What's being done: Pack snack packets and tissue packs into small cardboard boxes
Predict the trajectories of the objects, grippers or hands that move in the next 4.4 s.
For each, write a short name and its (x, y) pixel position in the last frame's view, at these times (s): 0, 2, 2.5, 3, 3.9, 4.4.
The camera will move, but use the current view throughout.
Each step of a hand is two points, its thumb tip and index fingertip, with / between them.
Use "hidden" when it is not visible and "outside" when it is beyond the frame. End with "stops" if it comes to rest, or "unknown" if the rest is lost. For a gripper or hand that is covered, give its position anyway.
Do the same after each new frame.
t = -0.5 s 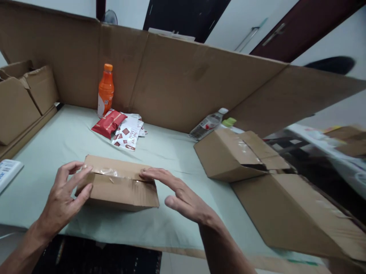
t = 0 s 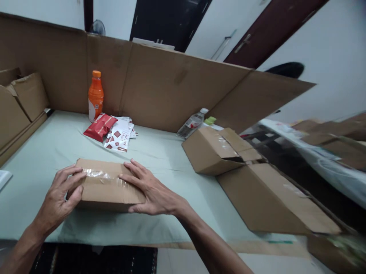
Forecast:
small taped cardboard box: (108, 184) hidden hidden hidden (236, 189) (236, 189)
small cardboard box with rough edges: (10, 118) (10, 118) (10, 118) outside (114, 184) (118, 189)

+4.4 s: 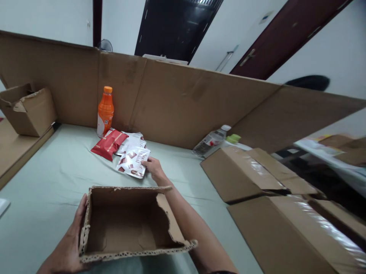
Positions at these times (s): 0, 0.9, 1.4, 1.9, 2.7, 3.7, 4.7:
small cardboard box with rough edges: (133, 225) (131, 219) (132, 223) (130, 212) (128, 216) hidden (129, 228)
red snack bag: (110, 143) (110, 143) (108, 146) (173, 104) (112, 222) (142, 248) (142, 248)
white packet with brown squares: (133, 161) (182, 226) (146, 185) (146, 185) hidden (218, 191) (114, 211)
left hand: (98, 265)/(84, 196) (96, 252)/(79, 193) (96, 259)/(78, 199) (94, 242)/(78, 195) (90, 242)/(78, 193) unknown
right hand: (139, 158)/(140, 158) (166, 199)/(163, 203) (118, 150)/(109, 146) (168, 122)/(164, 123) (123, 226)/(111, 230) (212, 200)/(212, 187) (134, 217)/(130, 215)

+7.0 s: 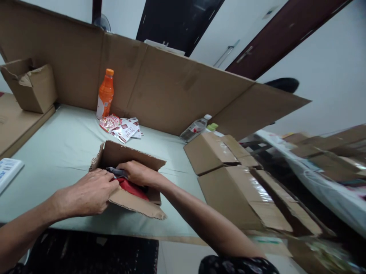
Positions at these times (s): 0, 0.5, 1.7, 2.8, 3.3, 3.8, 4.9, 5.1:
small cardboard box with rough edges: (130, 181) (127, 178) (176, 159) (204, 147) stops
small cardboard box with torn flaps: (31, 86) (31, 86) (31, 86) (31, 86) (41, 93) (110, 162) (120, 172) (115, 165)
white packet with brown squares: (117, 172) (130, 171) hidden hidden hidden hidden hidden hidden
pink snack packet: (109, 123) (109, 123) (109, 123) (109, 123) (109, 123) (109, 123) (144, 134) (165, 161)
left hand: (104, 196)/(114, 193) (97, 180)/(101, 157) (135, 172)/(139, 157) (41, 106)/(7, 92) (38, 102)/(10, 89) (86, 179)/(81, 140) (90, 188)/(85, 153) (90, 179)/(85, 148)
right hand: (123, 173)/(116, 175) (150, 157)/(144, 154) (187, 170)/(188, 158) unknown

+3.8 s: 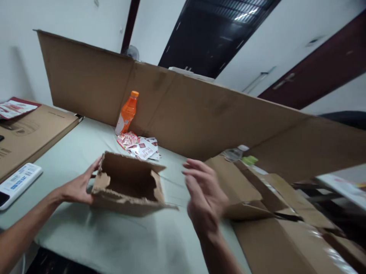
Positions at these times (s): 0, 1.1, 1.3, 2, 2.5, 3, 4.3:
small cardboard box with torn flaps: (129, 185) (137, 196) (133, 187) (156, 207) (147, 208) (150, 206) (145, 212)
pink snack packet: (127, 140) (168, 158) (192, 195) (246, 181) (136, 206) (144, 217) (144, 217)
white packet with brown squares: (144, 149) (144, 149) (144, 149) (144, 149) (144, 149) (144, 149) (155, 194)
left hand: (100, 199)/(101, 155) (101, 208)/(102, 167) (103, 197)/(103, 163) (119, 219)/(141, 194) (116, 214)/(123, 211) (121, 215)/(125, 225) (121, 216)/(120, 218)
right hand: (182, 172)/(177, 170) (170, 154)/(171, 154) (186, 186)/(183, 185) (231, 198)/(229, 194) (137, 206)/(131, 207) (161, 152)/(161, 155) (186, 198)/(175, 205)

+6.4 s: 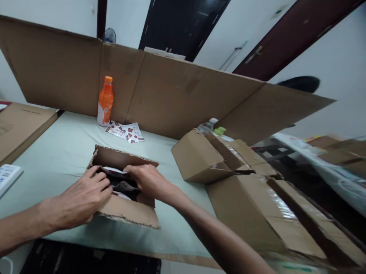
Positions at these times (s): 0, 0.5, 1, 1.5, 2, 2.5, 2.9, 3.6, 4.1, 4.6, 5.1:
small cardboard box with torn flaps: (126, 189) (128, 191) (128, 194) (127, 189) (126, 185) (121, 182) (125, 180) (114, 176) (201, 214) (240, 201) (229, 192)
white packet with brown squares: (116, 173) (125, 185) stops
white packet with brown squares: (133, 133) (133, 133) (134, 143) (137, 173) (119, 182) (123, 176) stops
left hand: (95, 201)/(111, 194) (99, 210)/(118, 190) (97, 208)/(117, 188) (99, 200)/(116, 192) (94, 192)/(111, 179) (95, 183)/(101, 156) (96, 178)/(102, 153) (91, 180)/(105, 163) (168, 188)/(189, 186) (207, 198)/(223, 177) (158, 207)/(165, 192)
right hand: (132, 178)/(123, 179) (145, 134)/(143, 134) unknown

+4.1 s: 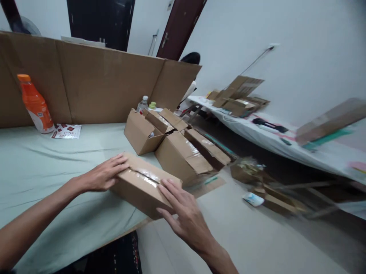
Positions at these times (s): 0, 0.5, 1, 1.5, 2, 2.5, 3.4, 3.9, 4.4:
small cardboard box with torn flaps: (146, 185) (170, 161) (163, 157) (158, 161) (158, 161) (158, 161) (82, 198) (86, 218) (72, 210)
white packet with brown squares: hidden hidden hidden hidden hidden hidden (72, 210) (61, 230) (96, 127)
white packet with brown squares: (81, 193) (81, 193) (81, 193) (81, 193) (81, 193) (81, 193) (81, 193) (67, 222) (104, 107)
white packet with brown squares: (65, 187) (65, 187) (65, 187) (65, 187) (65, 187) (65, 187) (65, 187) (59, 216) (87, 95)
left hand: (116, 177)/(131, 167) (152, 169)/(156, 148) (121, 195)/(124, 179) (103, 224)/(103, 207) (88, 254)/(87, 233) (31, 257)/(33, 234) (56, 232)/(28, 195) (38, 259)/(26, 205) (26, 244)/(21, 200)
right hand: (160, 203)/(155, 183) (168, 174)/(173, 163) (163, 171)/(167, 159) (123, 201)/(124, 189) (124, 220)/(124, 205) (138, 219)/(134, 210) (109, 222)/(101, 217) (74, 219)/(66, 215) (92, 134)/(93, 133)

